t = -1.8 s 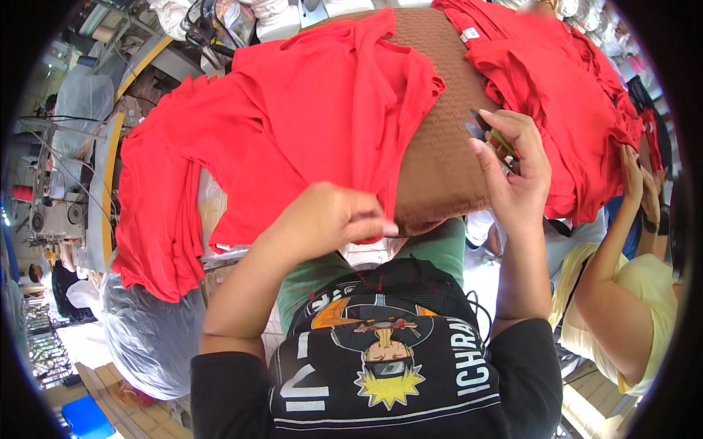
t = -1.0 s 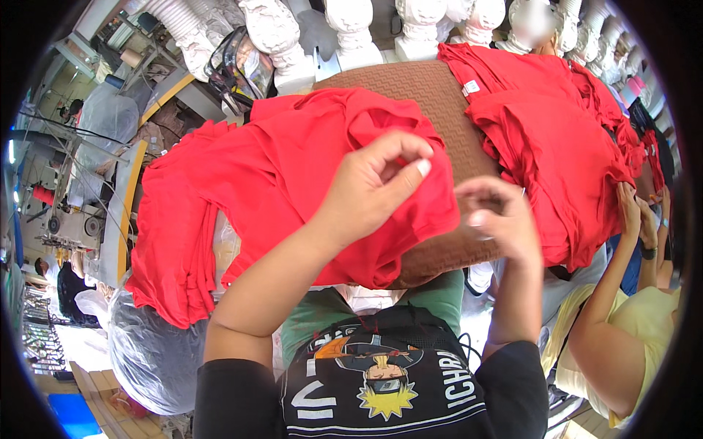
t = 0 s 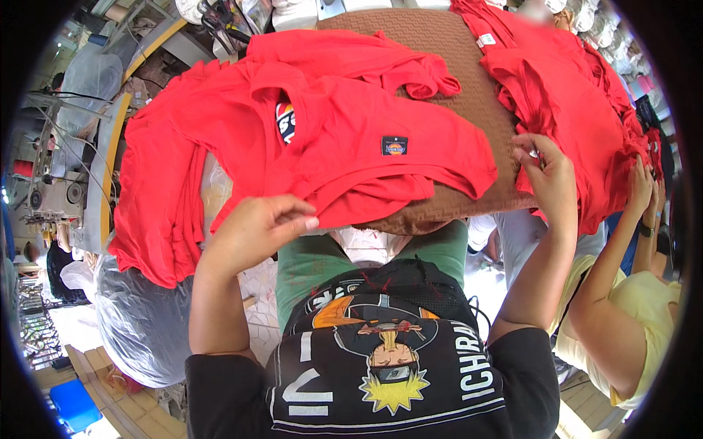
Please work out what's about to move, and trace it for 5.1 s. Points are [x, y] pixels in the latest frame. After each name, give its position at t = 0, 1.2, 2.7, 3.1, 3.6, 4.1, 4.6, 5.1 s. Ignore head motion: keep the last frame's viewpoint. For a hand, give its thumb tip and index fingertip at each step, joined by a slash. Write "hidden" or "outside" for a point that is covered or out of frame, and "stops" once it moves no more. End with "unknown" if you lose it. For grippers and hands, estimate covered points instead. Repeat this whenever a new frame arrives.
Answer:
thread snips: [537, 159] [494, 143] [418, 184] [402, 178] [409, 199] [401, 197] [405, 199] [428, 184]
left hand: [313, 223]/[307, 216] [335, 182]/[326, 167] [372, 201]/[373, 185] [380, 202]/[383, 194] [377, 193]/[377, 192] [377, 189]/[376, 188] [375, 187]/[373, 186] [333, 254]/[330, 248]
right hand: [519, 153]/[519, 140] [477, 131]/[481, 121] [397, 186]/[404, 178] [388, 182]/[395, 174] [406, 206]/[408, 191] [399, 204]/[403, 193] [405, 204]/[408, 191] [416, 195]/[415, 170]

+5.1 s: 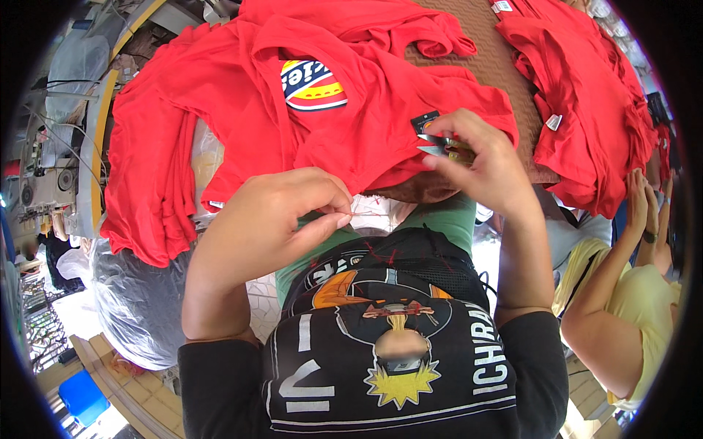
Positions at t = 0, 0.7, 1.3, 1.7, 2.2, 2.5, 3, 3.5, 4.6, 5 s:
red tank top with logo: [351, 104] [347, 102] [350, 100] [348, 110] [338, 105] [338, 105] [338, 105] [338, 105] [344, 89] [352, 93]
thread snips: [446, 148] [425, 129] [416, 161] [457, 135] [451, 157] [466, 152] [472, 152] [473, 152] [482, 143] [475, 132]
left hand: [339, 224]/[336, 217] [326, 139]/[334, 143] [336, 137]/[344, 143] [283, 214]/[290, 212] [512, 403]/[513, 394] unknown
right hand: [432, 160]/[432, 132] [393, 134]/[408, 132] [416, 174]/[413, 152] [453, 149]/[454, 122] [429, 169]/[419, 135] [446, 160]/[436, 131] [450, 160]/[442, 132] [452, 160]/[443, 132] [446, 134]/[447, 122] [452, 127]/[452, 113]

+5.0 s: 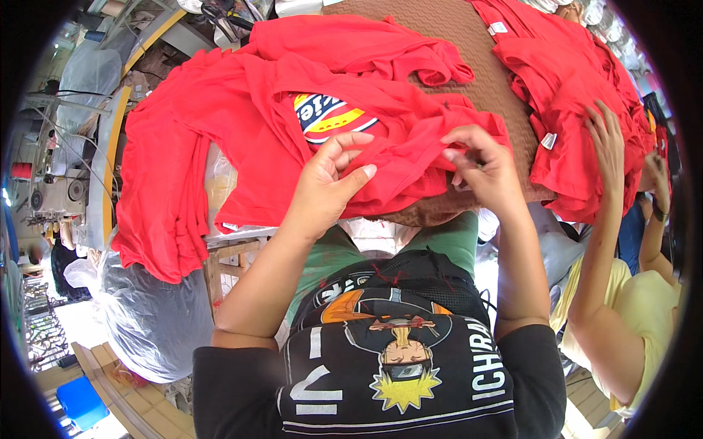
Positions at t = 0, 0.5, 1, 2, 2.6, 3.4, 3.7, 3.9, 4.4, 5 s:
thread snips: [471, 158] [444, 170] [435, 158] [442, 160] [426, 173] [437, 168] [422, 212] [423, 213] [420, 184] [428, 190]
left hand: [370, 169]/[371, 134] [363, 175]/[375, 138] [399, 179]/[405, 159] [330, 206]/[342, 208] [383, 199]/[380, 151] [387, 199]/[387, 170] [389, 192]/[390, 179] [387, 189]/[386, 180] [385, 180]/[384, 176] [387, 187]/[388, 182]
right hand: [450, 153]/[450, 141] [424, 167]/[421, 152] [420, 162]/[420, 144] [425, 163]/[424, 152] [403, 182]/[403, 172] [409, 166]/[411, 163] [404, 224]/[407, 213] [407, 224]/[406, 210] [408, 193]/[407, 178] [420, 204]/[416, 184]

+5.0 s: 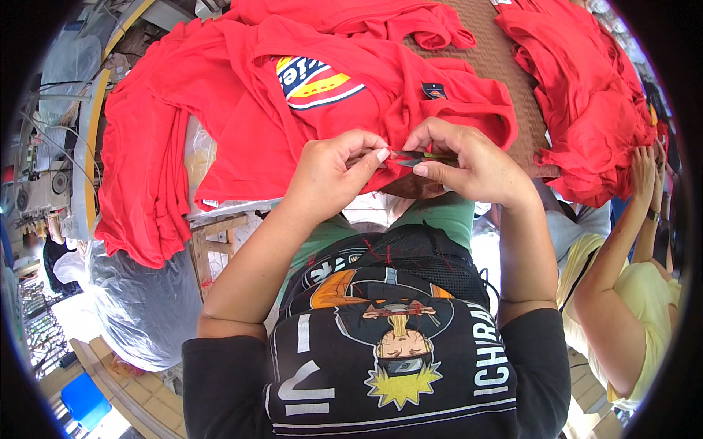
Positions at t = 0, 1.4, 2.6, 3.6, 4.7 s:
thread snips: [426, 159] [432, 153] [426, 147] [468, 119] [437, 138]
left hand: [381, 155]/[382, 150] [381, 166]/[388, 141] [384, 160]/[391, 147] [357, 130]/[361, 116] [367, 137]/[359, 106]
right hand: [418, 174]/[413, 152] [415, 173]/[413, 140] [425, 160]/[411, 138] [445, 114]/[450, 107] [399, 136]/[402, 124]

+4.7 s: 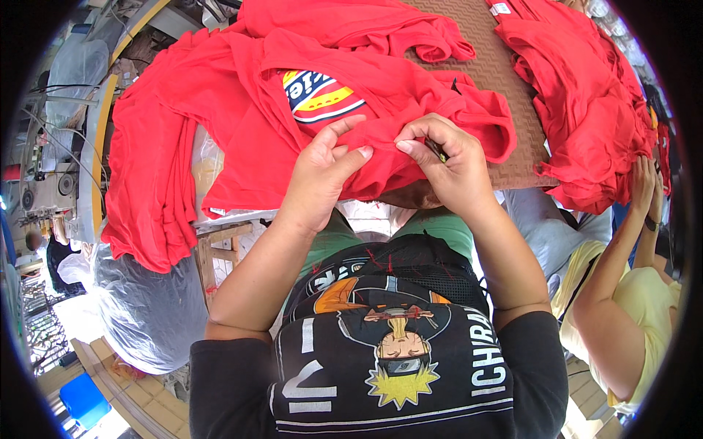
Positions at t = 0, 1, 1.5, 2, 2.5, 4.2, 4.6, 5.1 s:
thread snips: [436, 150] [438, 152] [429, 157] [452, 162] [434, 164] [478, 145] [538, 148] [485, 96]
left hand: [369, 150]/[362, 119] [384, 147]/[386, 144] [385, 145]/[388, 143] [350, 156]/[352, 159] [381, 163]/[388, 146] [387, 225]/[375, 203] [373, 161]/[394, 141] [359, 134]/[371, 128]
right hand: [400, 149]/[402, 137] [425, 162]/[429, 137] [422, 166]/[423, 146] [422, 175]/[425, 147] [405, 167]/[404, 157] [459, 154]/[467, 132] [501, 155]/[491, 104] [457, 91]/[451, 92]

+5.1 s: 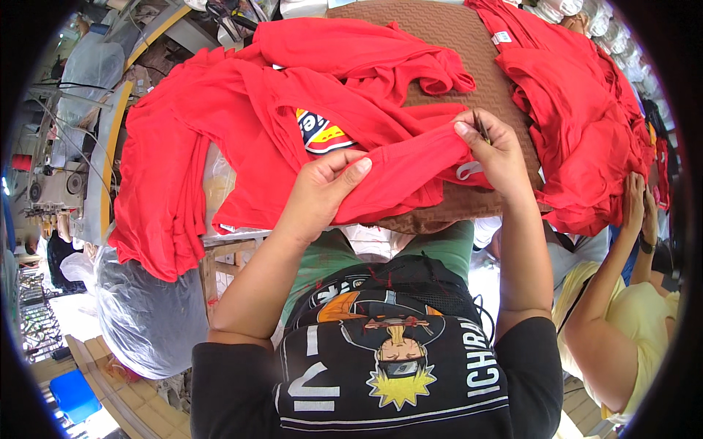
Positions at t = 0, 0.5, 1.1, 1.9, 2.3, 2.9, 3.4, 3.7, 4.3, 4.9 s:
red tank top with logo: [351, 137] [346, 138] [352, 115] [352, 125] [353, 125] [348, 131] stops
thread snips: [481, 128] [448, 173] [580, 109] [507, 146] [407, 166] [428, 156] [418, 168] [399, 175] [404, 176] [403, 185]
left hand: [364, 164]/[375, 158] [377, 183]/[383, 172] [316, 141]/[314, 118] [359, 214]/[361, 202] [364, 169]/[361, 160] [371, 189]/[372, 168] [355, 168]/[356, 168] [323, 205]/[329, 201] [372, 196]/[364, 178] [362, 179]/[356, 177]
right hand: [455, 124]/[450, 125] [416, 175]/[413, 156] [560, 83]/[559, 77] [483, 131]/[484, 124] [384, 169]/[390, 163] [401, 162]/[397, 166] [392, 172]/[386, 161] [374, 188]/[374, 172] [382, 179]/[383, 171] [396, 195]/[393, 179]

